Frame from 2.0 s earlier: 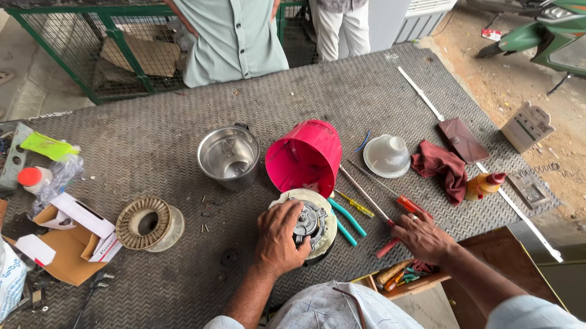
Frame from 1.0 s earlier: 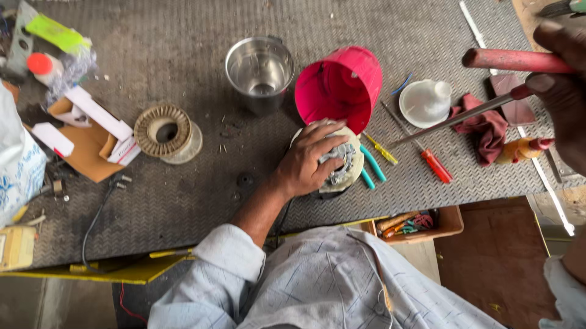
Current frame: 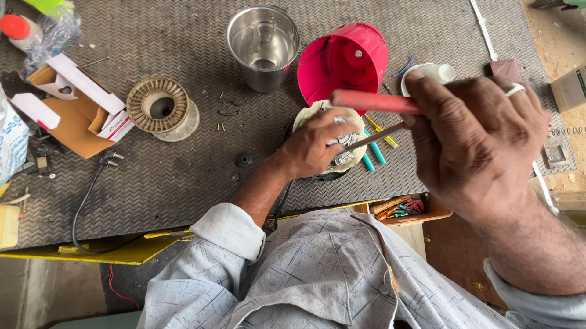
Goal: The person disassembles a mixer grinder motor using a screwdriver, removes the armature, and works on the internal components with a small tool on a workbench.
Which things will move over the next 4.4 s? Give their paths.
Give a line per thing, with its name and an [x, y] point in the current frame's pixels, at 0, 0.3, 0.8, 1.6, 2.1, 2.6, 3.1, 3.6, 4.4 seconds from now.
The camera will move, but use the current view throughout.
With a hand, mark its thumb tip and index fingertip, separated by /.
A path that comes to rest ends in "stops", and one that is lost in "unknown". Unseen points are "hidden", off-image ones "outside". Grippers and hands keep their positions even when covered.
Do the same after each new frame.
red T-handle wrench: [407, 114] [392, 161] [419, 105] [414, 110] [439, 101] [409, 97] [404, 103] [403, 99] [406, 97]
metal mixer grinder motor: [342, 140] [341, 144] [339, 143] [338, 152] [324, 125] [326, 123] [328, 121] [341, 135] [334, 117]
cream and black round mixer base: [346, 155] [346, 158] [346, 154] [340, 156] [337, 147] [331, 139] stops
left hand: [343, 148]/[354, 132] [331, 145]/[345, 119] [334, 139]/[345, 119] [361, 144]/[374, 130] [362, 146]/[370, 132] [371, 142]/[351, 137] [363, 143]/[377, 115] [370, 147]/[358, 129] [368, 144]/[358, 138]
right hand: [406, 113]/[417, 79] [366, 143]/[393, 131] [450, 103]/[422, 112] [381, 99]/[386, 70] [450, 42]/[420, 103] [376, 141]/[388, 117] [372, 129]/[371, 114] [372, 128]/[395, 96] [370, 133]/[376, 105]

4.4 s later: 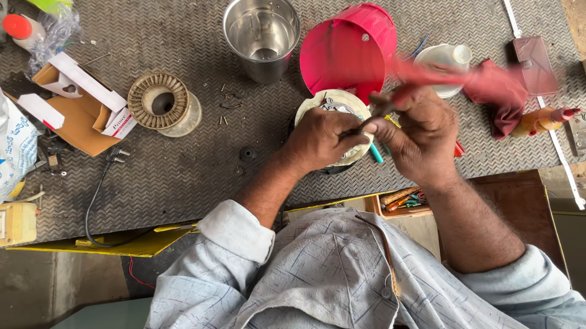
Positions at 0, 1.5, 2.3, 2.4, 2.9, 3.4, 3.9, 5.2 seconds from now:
red T-handle wrench: [407, 90] [414, 96] [536, 66] [516, 71] [425, 102] [421, 112] [427, 112] [480, 128]
metal mixer grinder motor: [333, 111] [336, 110] [338, 123] [339, 121] [340, 119] [334, 119] [357, 145] [334, 131]
cream and black round mixer base: [335, 135] [337, 131] [341, 134] [342, 133] [344, 132] [339, 132] [357, 154] [345, 138]
left hand: [369, 139]/[360, 133] [370, 140]/[360, 125] [348, 146]/[341, 148] [349, 146]/[341, 148] [351, 154]/[344, 150] [352, 156]/[344, 149] [359, 128]/[357, 126] [346, 158]/[310, 100]
right hand: [369, 130]/[375, 99] [380, 122]/[377, 104] [515, 84]/[519, 76] [504, 91]/[505, 85] [429, 125]/[434, 120] [422, 133]/[426, 128] [419, 128]/[436, 109] [478, 125]/[477, 124]

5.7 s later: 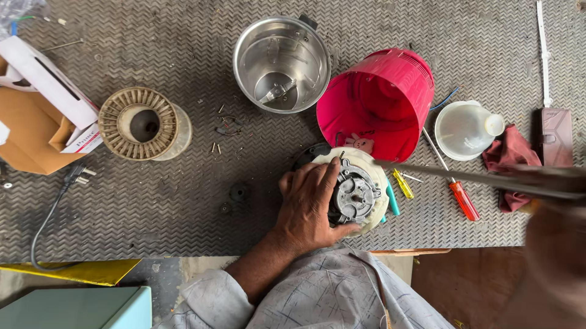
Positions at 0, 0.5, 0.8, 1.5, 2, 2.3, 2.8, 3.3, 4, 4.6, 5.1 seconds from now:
red T-handle wrench: [513, 183] [500, 171] [485, 178] [483, 154] [479, 160] [474, 168] [464, 159] [434, 151] [474, 176] [482, 196] [505, 182]
metal mixer grinder motor: [353, 195] [354, 196] [354, 196] [354, 197] [355, 197] [356, 201] [361, 208] [353, 197] stops
left hand: [355, 230]/[336, 160] [358, 222]/[338, 158] [358, 223]/[341, 158] [360, 223]/[342, 160] [363, 221]/[344, 161] [373, 229]/[349, 160] [359, 182]/[363, 172] [362, 223]/[343, 165] [361, 217]/[349, 170] stops
right hand: [543, 191]/[529, 183] [460, 171]/[466, 158] [427, 171]/[439, 162] [430, 157]/[449, 138] [413, 155]/[428, 154] [415, 170]/[420, 167] [409, 253]/[487, 184] [407, 133]/[478, 119] outside/[523, 157] [423, 211]/[440, 179] [496, 147]/[469, 106]

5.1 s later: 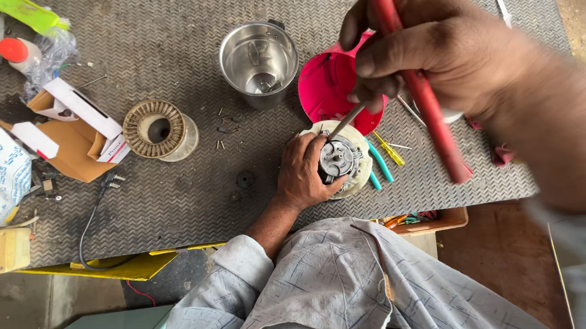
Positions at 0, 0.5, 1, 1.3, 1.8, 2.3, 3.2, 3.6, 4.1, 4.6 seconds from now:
red T-handle wrench: [403, 78] [383, 90] [399, 81] [365, 89] [365, 57] [520, 94] [422, 143] [416, 150] stops
cream and black round mixer base: [348, 166] [349, 164] [348, 165] [347, 163] [347, 161] [345, 168] [352, 160] [353, 155] [352, 151] [341, 159]
left hand: [345, 175]/[323, 135] [343, 175]/[324, 132] [342, 176]/[326, 133] [340, 175]/[324, 132] [338, 174]/[324, 129] [332, 132]/[337, 125] [342, 175]/[334, 131] [346, 168]/[335, 129] [349, 173]/[325, 121] [329, 134]/[333, 137]
right hand: [368, 41]/[353, 24] [357, 103]/[348, 73] [373, 40]/[345, 37] [387, 76]/[348, 60] outside/[379, 8] [479, 65]/[470, 62] [415, 183]/[414, 170] [389, 169]/[392, 150] [377, 167]/[378, 148] [355, 182]/[365, 146]

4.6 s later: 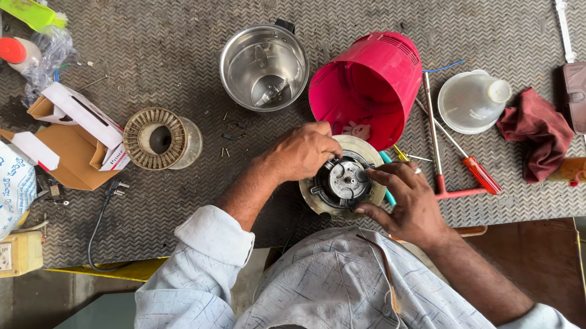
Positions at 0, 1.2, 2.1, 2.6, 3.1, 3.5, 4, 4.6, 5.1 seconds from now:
metal mixer grinder motor: [347, 179] [342, 164] [319, 160] [315, 164] [316, 166] [314, 169] [329, 163] [337, 145] [336, 144]
cream and black round mixer base: [342, 185] [346, 202] [337, 211] stops
left hand: [332, 152]/[336, 154] [347, 184]/[333, 127] [289, 146]/[290, 135] [280, 149]/[287, 134] [292, 159]/[285, 130] [270, 162]/[264, 127] [309, 173]/[297, 131] [316, 163]/[294, 128] [289, 164]/[327, 150]
right hand: [357, 211]/[370, 172] [353, 217]/[373, 171] [340, 200]/[353, 164] [331, 206]/[345, 168] [332, 208]/[345, 174] [331, 210]/[346, 174] [341, 202]/[351, 172] [349, 190]/[355, 168] [349, 188]/[355, 168]

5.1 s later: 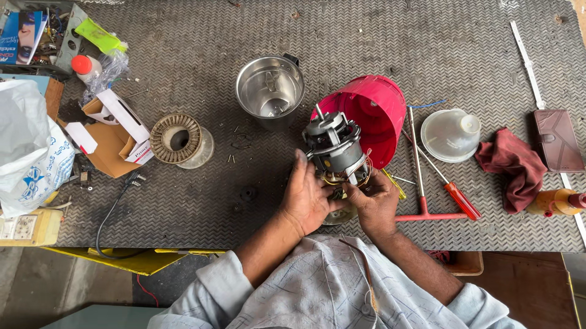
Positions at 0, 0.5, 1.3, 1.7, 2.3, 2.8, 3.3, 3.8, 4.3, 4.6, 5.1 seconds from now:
red T-handle wrench: [421, 190] [421, 190] [424, 184] [438, 185] [506, 189] [425, 194] [400, 160] stops
metal mixer grinder motor: [336, 148] [331, 162] [344, 186] [344, 187] [344, 186] [338, 183] [338, 186] [343, 181] stops
cream and black round mixer base: [337, 201] [339, 197] [318, 174] stops
left hand: [295, 155]/[328, 154] [310, 170]/[329, 160] [326, 205]/[327, 153] [327, 207]/[329, 157] [328, 206]/[331, 158] [323, 202]/[325, 154] [328, 205]/[325, 159] [340, 205]/[332, 158] [338, 203]/[333, 158] [333, 200]/[331, 158] [336, 199]/[333, 157]
right hand: [345, 186]/[351, 171] [332, 209]/[348, 178] [422, 195]/[431, 192] [436, 197]/[444, 191] [508, 206]/[507, 192] [425, 232]/[421, 206] [345, 222]/[352, 161] [347, 212]/[366, 160] [348, 207]/[366, 161] [347, 211]/[367, 160] [344, 211]/[361, 152]

